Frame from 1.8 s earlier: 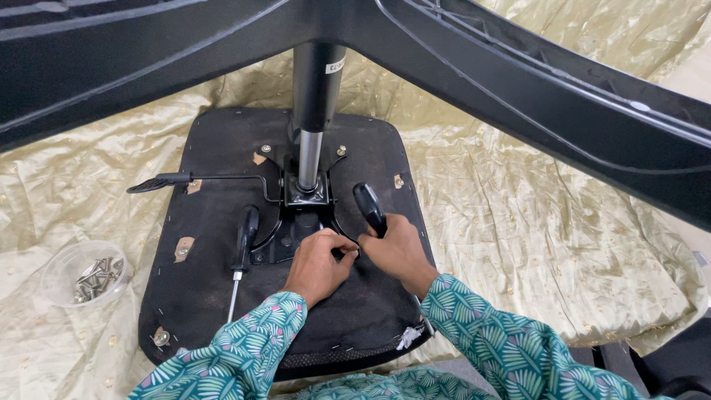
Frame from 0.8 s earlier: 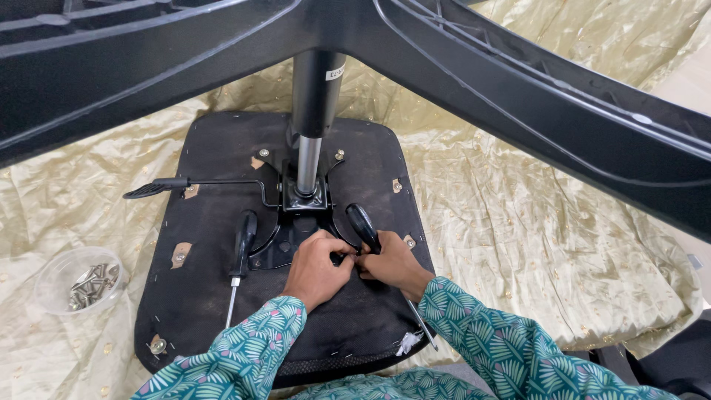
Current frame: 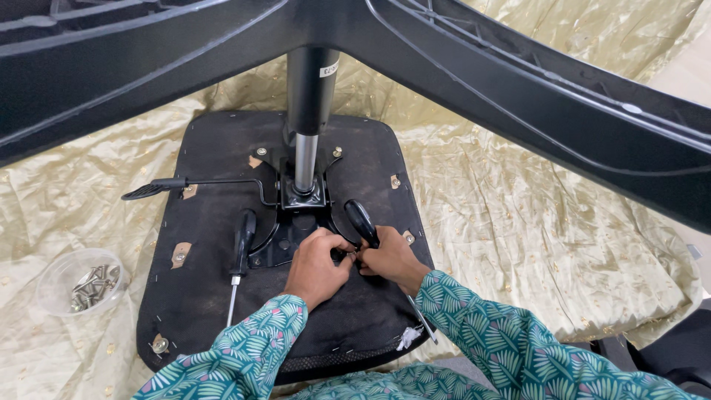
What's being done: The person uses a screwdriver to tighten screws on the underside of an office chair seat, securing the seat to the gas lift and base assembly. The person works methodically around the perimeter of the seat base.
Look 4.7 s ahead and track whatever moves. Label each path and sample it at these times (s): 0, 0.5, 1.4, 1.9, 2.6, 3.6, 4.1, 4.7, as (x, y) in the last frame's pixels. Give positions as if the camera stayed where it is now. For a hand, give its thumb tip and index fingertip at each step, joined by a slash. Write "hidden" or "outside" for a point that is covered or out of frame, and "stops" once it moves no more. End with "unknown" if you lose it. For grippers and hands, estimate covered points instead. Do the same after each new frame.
black-handled screwdriver: (373, 241) (374, 238) (396, 196) (394, 197) (371, 192) (372, 236) (378, 242) (380, 238)
right hand: (359, 252)/(363, 249) (358, 248)/(362, 246) (380, 166)/(387, 194) (374, 166)/(386, 194) (340, 184)/(371, 189) (354, 249)/(360, 245) (355, 258)/(366, 248) (356, 257)/(371, 245)

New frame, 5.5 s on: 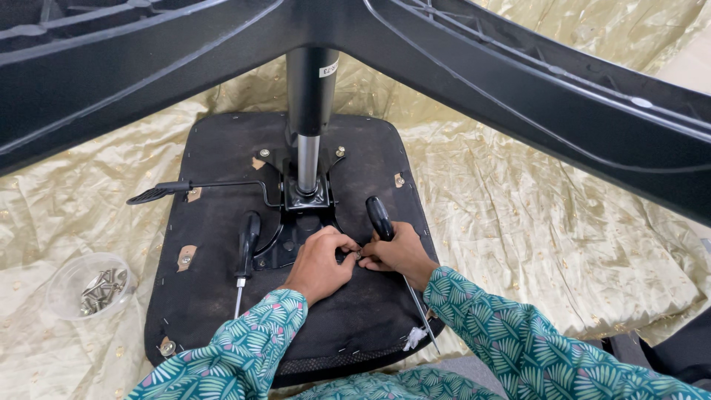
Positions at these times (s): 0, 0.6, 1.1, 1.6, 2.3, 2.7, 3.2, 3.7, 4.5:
black-handled screwdriver: (387, 237) (388, 236) (405, 213) (401, 184) (398, 191) (389, 190) (372, 193) (365, 186) (403, 184)
right hand: (362, 250)/(376, 242) (363, 251)/(377, 241) (375, 194)/(390, 202) (379, 150)/(394, 172) (375, 160)/(390, 186) (352, 169)/(376, 189) (323, 178)/(365, 197) (345, 185)/(365, 187) (377, 171)/(380, 168)

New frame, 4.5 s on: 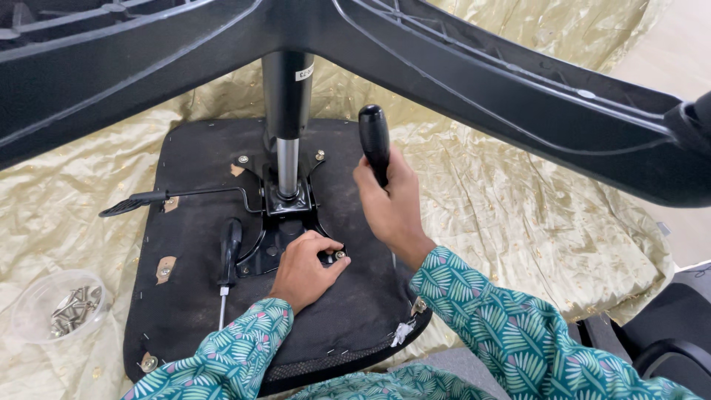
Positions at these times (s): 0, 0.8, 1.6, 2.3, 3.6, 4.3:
black-handled screwdriver: (382, 183) (364, 237) (363, 237) (361, 240) (375, 186) (373, 190)
right hand: (356, 172)/(359, 169) (344, 254)/(353, 243) (344, 253)/(349, 245) (342, 252)/(350, 247) (362, 154)/(371, 179) (335, 167)/(357, 185)

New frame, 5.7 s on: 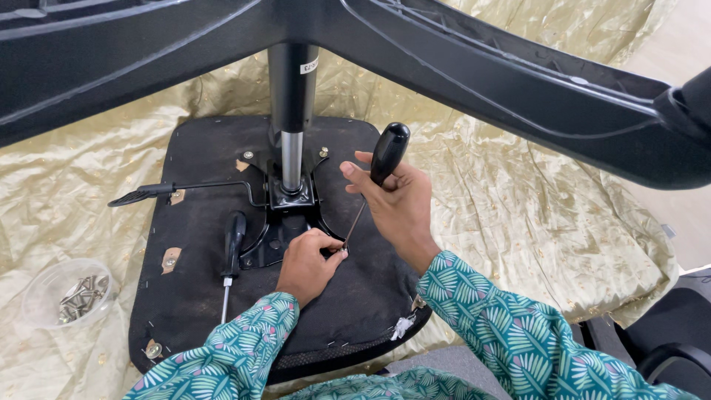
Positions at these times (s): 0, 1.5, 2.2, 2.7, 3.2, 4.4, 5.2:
black-handled screwdriver: (374, 183) (361, 184) (297, 189) (179, 237) (168, 251) (114, 276) (109, 281)
silver screw: (344, 248) (345, 250) (325, 246) (307, 243) stops
silver screw: (152, 349) (152, 349) (152, 349) (152, 349) (155, 323) (156, 332) (158, 328)
left hand: (345, 253)/(344, 246) (348, 254)/(345, 246) (287, 269)/(284, 261) (197, 317)/(191, 301) (186, 324)/(185, 314) (178, 335)/(177, 323) (169, 335)/(174, 323)
right hand: (348, 170)/(357, 159) (344, 181)/(353, 169) (274, 188)/(282, 165) (156, 235)/(167, 210) (145, 253)/(156, 228) (84, 289)/(119, 273) (85, 298)/(102, 261)

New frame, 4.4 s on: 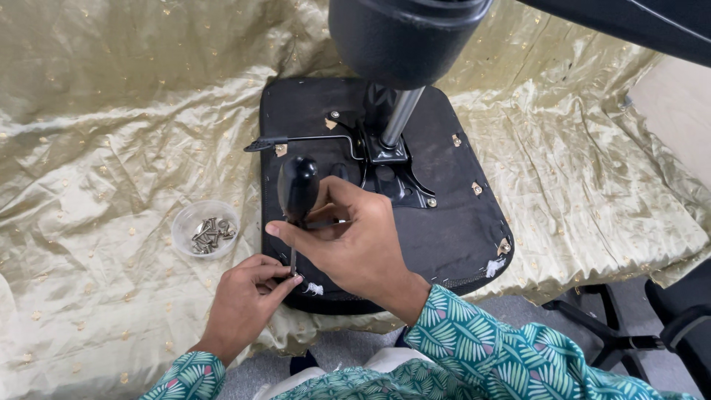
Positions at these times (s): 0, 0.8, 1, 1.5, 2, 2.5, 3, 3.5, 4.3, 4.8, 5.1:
black-handled screwdriver: (295, 220) (286, 225) (302, 222) (294, 218) (290, 221) (315, 240) (308, 258) (305, 257) (302, 261) (305, 193) (311, 201)
right hand: (276, 230)/(297, 218) (276, 238)/(273, 208) (281, 235)/(280, 222) (278, 234)/(284, 209) (272, 248)/(272, 221) (311, 266)/(313, 255) (300, 288)/(316, 271) (299, 289)/(315, 273) (297, 289)/(310, 272) (269, 169)/(288, 198) (290, 166)/(305, 193)

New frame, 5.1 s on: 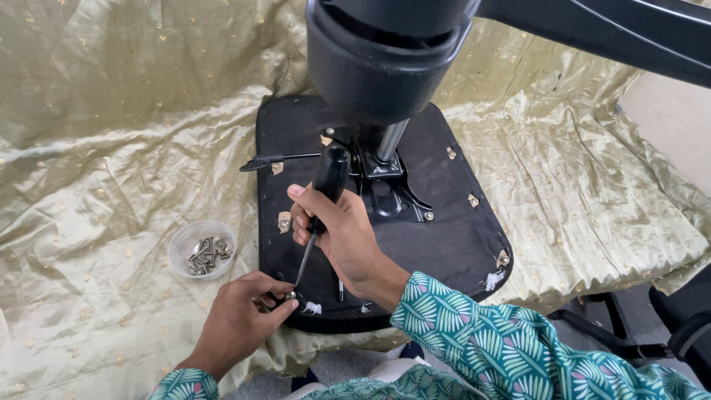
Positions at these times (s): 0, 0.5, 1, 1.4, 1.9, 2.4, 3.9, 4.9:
black-handled screwdriver: (317, 220) (315, 224) (317, 225) (306, 223) (310, 225) (305, 225) (268, 228) (268, 232)
right hand: (295, 188)/(310, 213) (290, 197)/(312, 221) (281, 190)/(314, 230) (261, 187)/(300, 223) (270, 183)/(307, 229) (269, 179)/(305, 223) (234, 234)/(225, 211) (252, 254)/(249, 236)

